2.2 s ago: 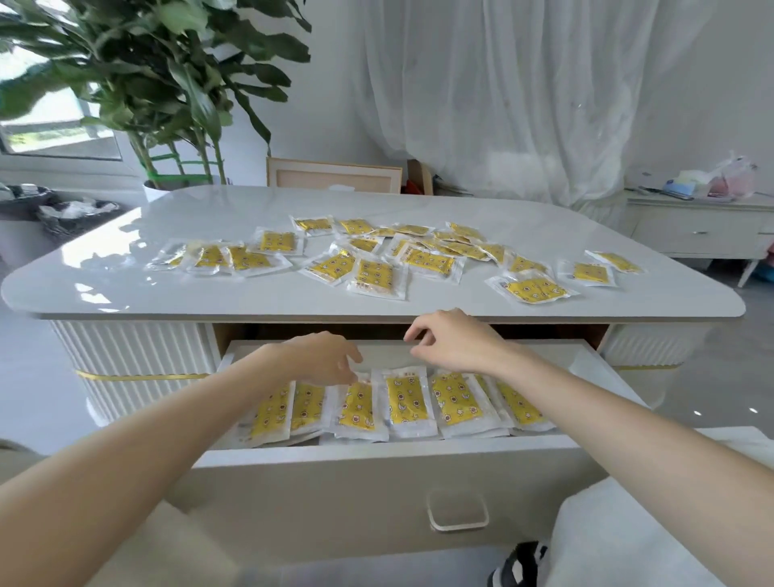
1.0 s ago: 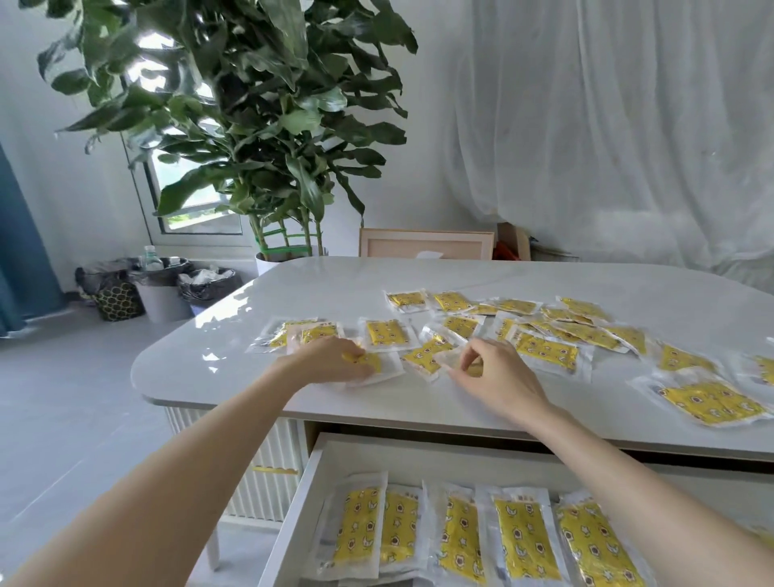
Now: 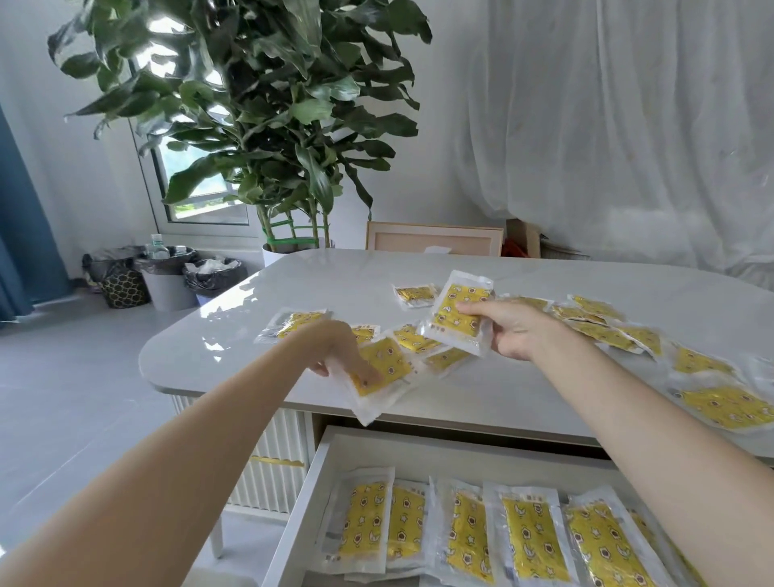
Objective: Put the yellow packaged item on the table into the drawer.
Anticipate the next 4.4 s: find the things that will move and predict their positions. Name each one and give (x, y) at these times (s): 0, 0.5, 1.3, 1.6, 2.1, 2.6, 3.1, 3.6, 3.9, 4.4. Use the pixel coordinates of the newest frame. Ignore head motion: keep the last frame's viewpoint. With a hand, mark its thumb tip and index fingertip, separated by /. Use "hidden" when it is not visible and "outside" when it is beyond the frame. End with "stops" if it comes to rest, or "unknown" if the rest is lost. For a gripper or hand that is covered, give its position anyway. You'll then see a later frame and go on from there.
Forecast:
small bunch of yellow packets: (381, 368) (361, 343) (364, 350) (361, 342) (375, 409) (388, 505) (376, 493) (379, 482) (408, 501) (412, 516)
small bunch of yellow packets: (461, 310) (431, 306) (411, 341) (421, 327) (458, 393) (490, 535) (446, 496) (459, 505) (500, 509) (518, 553)
left hand: (383, 377)/(354, 370) (352, 334)/(328, 317) (367, 341)/(340, 335) (359, 334)/(343, 335) (376, 389)/(376, 401) (390, 493)/(386, 487) (362, 488)/(353, 483) (363, 455)/(333, 445) (389, 500)/(389, 492) (374, 583)/(434, 500)
right hand: (454, 316)/(453, 309) (421, 304)/(470, 286) (395, 335)/(428, 302) (409, 322)/(447, 289) (444, 387)/(447, 370) (477, 528)/(469, 518) (437, 501)/(448, 481) (470, 481)/(481, 474) (518, 498)/(523, 473) (482, 537)/(456, 486)

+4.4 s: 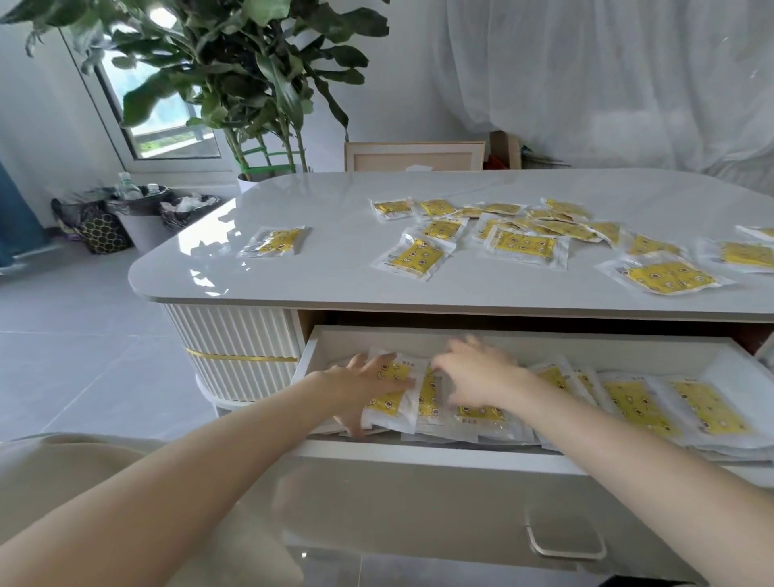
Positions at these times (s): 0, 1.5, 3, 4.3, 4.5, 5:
yellow packet in clear wrapper: (278, 241) (278, 239) (374, 290) (355, 336) (343, 376) (353, 376)
small stack of yellow packets: (416, 257) (409, 256) (442, 270) (444, 284) (457, 287) (485, 338)
left hand: (363, 438)/(412, 377) (308, 257)/(288, 233) (399, 273)/(360, 248) (369, 315)/(367, 293) (363, 353)/(369, 330) (338, 356)/(364, 334)
right hand: (450, 397)/(430, 364) (394, 267)/(397, 247) (479, 263)/(496, 260) (417, 274)/(449, 237) (426, 281)/(443, 255) (454, 334)/(445, 324)

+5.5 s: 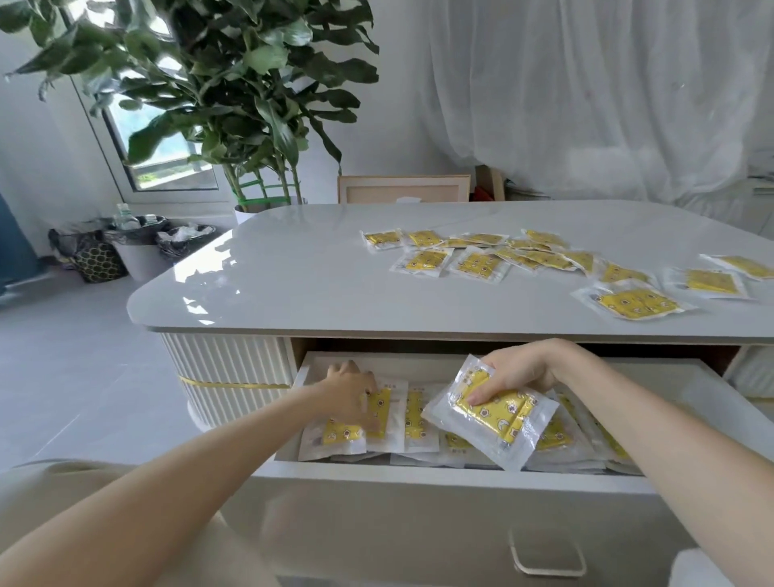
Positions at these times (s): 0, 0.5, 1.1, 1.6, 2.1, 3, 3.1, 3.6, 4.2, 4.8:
small bunch of yellow packets: (380, 413) (378, 413) (429, 415) (431, 419) (428, 413) stops
yellow packet in clear wrapper: (342, 424) (345, 405) stops
small stack of yellow packets: (493, 408) (485, 407) (529, 408) (520, 424) stops
yellow packet in clear wrapper: (424, 260) (424, 260) (424, 260) (424, 260) (424, 260) (424, 260) (424, 260) (432, 257) (421, 258) (390, 263)
small stack of yellow packets: (637, 303) (637, 303) (637, 303) (637, 303) (637, 303) (619, 300) (613, 301) (533, 290) (472, 261) (476, 293)
left hand: (379, 426)/(376, 387) (334, 459)/(385, 389) (429, 448)/(438, 400) (426, 454)/(451, 404) (436, 457)/(457, 401) (479, 290)/(480, 268) (472, 282)/(469, 254) (441, 255)/(429, 245) (432, 263)/(418, 242) (388, 266)/(373, 235)
right hand: (469, 403)/(467, 405) (463, 401)/(463, 404) (515, 387)/(536, 380) (523, 466)/(484, 411) (525, 461)/(485, 390) (592, 302)/(606, 292) (580, 296)/(590, 296) (510, 299)/(529, 250) (464, 247)/(480, 240) (455, 290)/(460, 284)

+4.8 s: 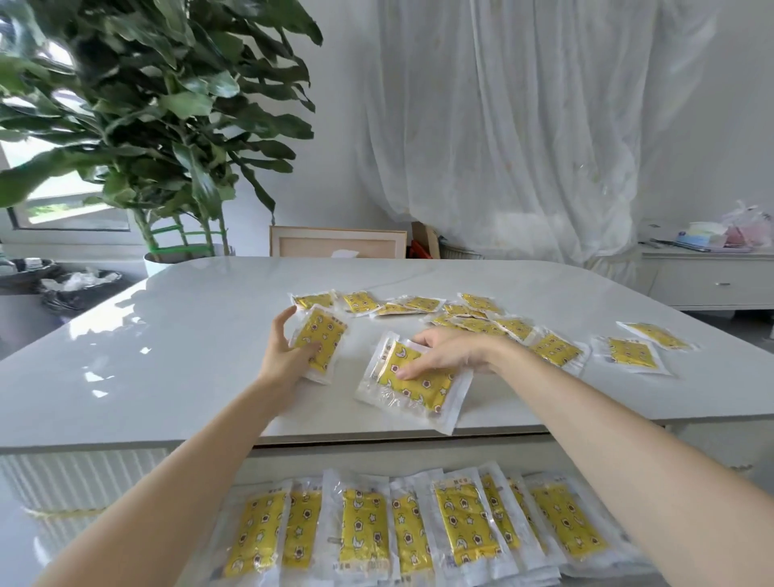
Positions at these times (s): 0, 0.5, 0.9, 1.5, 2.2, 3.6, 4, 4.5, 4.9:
yellow packet in clear wrapper: (319, 339) (300, 351) (305, 360) (377, 417) (417, 497) (474, 515) (467, 523) (453, 507) (453, 507)
small stack of yellow packets: (416, 379) (401, 368) (402, 372) (455, 453) (566, 492) (537, 491) (554, 505) stops
left hand: (317, 344)/(301, 308) (295, 358)/(299, 346) (300, 363)/(295, 351) (371, 434)/(370, 424) (415, 512)/(416, 505) (518, 503)/(493, 480) (503, 502)/(502, 476) (469, 449)/(485, 435) (459, 369)/(460, 340)
right hand: (392, 375)/(398, 365) (397, 359)/(420, 348) (376, 380)/(424, 333) (436, 461)/(421, 435) (547, 492)/(564, 460) (551, 498)/(563, 502) (592, 498)/(587, 495) (530, 430)/(518, 435) (523, 372)/(527, 345)

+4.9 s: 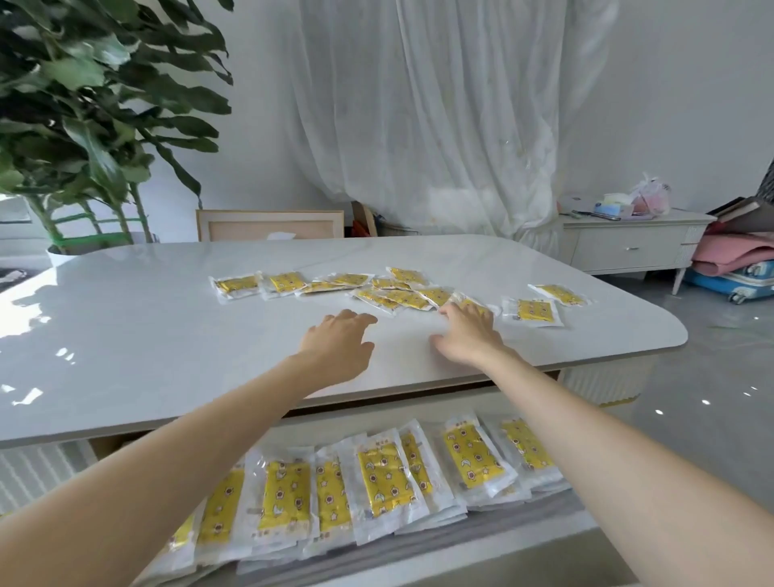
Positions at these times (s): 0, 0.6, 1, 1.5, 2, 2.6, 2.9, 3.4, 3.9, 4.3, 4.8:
fanned bunch of yellow packets: (473, 310) (463, 306) (441, 318) (444, 317) (444, 317) (379, 331) (318, 349) (306, 360) (317, 346) stops
yellow packet in clear wrapper: (376, 300) (377, 301) (389, 321) (389, 321) (393, 323) (330, 346) (264, 369) (229, 373) stops
yellow packet in clear wrapper: (409, 299) (397, 298) (409, 302) (411, 305) hidden hidden hidden (252, 347) (264, 337) stops
yellow packet in clear wrapper: (535, 311) (535, 311) (535, 311) (527, 316) (521, 318) (412, 327) (363, 336) stops
yellow packet in clear wrapper: (560, 294) (560, 294) (560, 294) (560, 294) (543, 293) (404, 291) (349, 302) stops
yellow packet in clear wrapper: (406, 276) (406, 276) (406, 276) (406, 276) (405, 274) (348, 288) (298, 300) (288, 300) (302, 294) (309, 298) (309, 298)
yellow packet in clear wrapper: (287, 282) (287, 282) (287, 282) (287, 282) (287, 282) (299, 285) (258, 286) (260, 289) (269, 293) (253, 298) (243, 305)
yellow packet in clear wrapper: (237, 284) (237, 284) (237, 284) (237, 284) (237, 284) (235, 284) (226, 282) (221, 291) (216, 300) (211, 307) (192, 325)
left hand: (370, 336)/(373, 309) (356, 286)/(351, 263) (359, 291)/(353, 282) (414, 265)/(415, 253) (434, 288)/(420, 279) (354, 297)/(362, 291) (292, 308)/(306, 302) (245, 262)/(250, 258) (262, 276)/(260, 277) (240, 296)/(222, 304) (167, 329)/(167, 327)
right hand: (434, 335)/(440, 310) (391, 300)/(402, 291) (421, 279)/(412, 288) (514, 289)/(523, 286) (499, 289)/(513, 286) (383, 296)/(383, 293) (331, 307)/(329, 305) (242, 319)/(250, 310) (258, 311)/(271, 297) (262, 308)/(277, 303) (294, 333)/(320, 307)

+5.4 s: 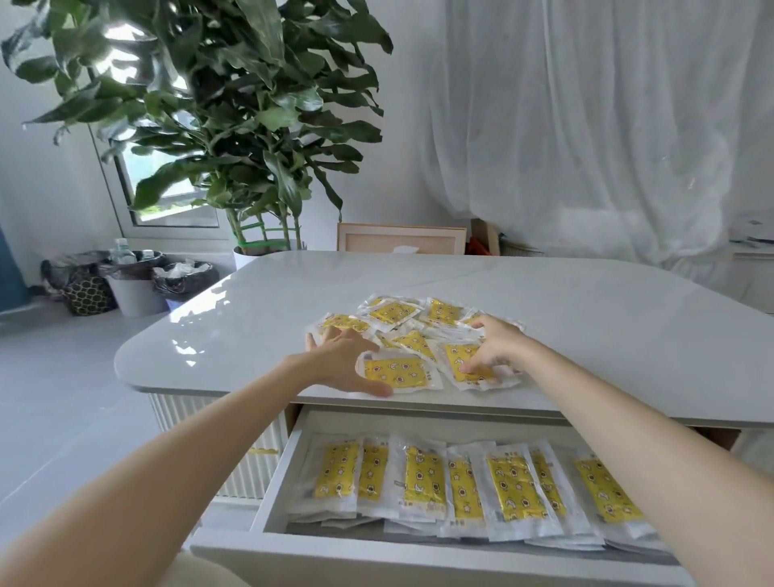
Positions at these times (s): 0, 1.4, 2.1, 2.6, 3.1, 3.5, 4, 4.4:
fanned bunch of yellow packets: (468, 361) (441, 304) (541, 329) (520, 325) (529, 331) (545, 437) (626, 481) (629, 463)
yellow packet in clear wrapper: (397, 372) (417, 316) hidden hidden hidden hidden hidden hidden
yellow packet in clear wrapper: (415, 344) hidden (435, 350) (429, 369) (440, 357) (434, 431) (488, 487) (529, 482)
left hand: (394, 389)/(382, 349) (417, 335)/(416, 315) (449, 368)/(442, 329) (448, 390)/(420, 345) (458, 382)/(427, 335) (452, 418)/(423, 404) (483, 476)/(471, 462) (517, 484)/(510, 471)
right hand: (456, 373)/(471, 324) (441, 307)/(442, 309) (537, 329)/(534, 327) (516, 326)/(517, 321) (526, 332)/(521, 324) (540, 426)/(535, 427) (632, 489)/(627, 477) (640, 463)/(655, 454)

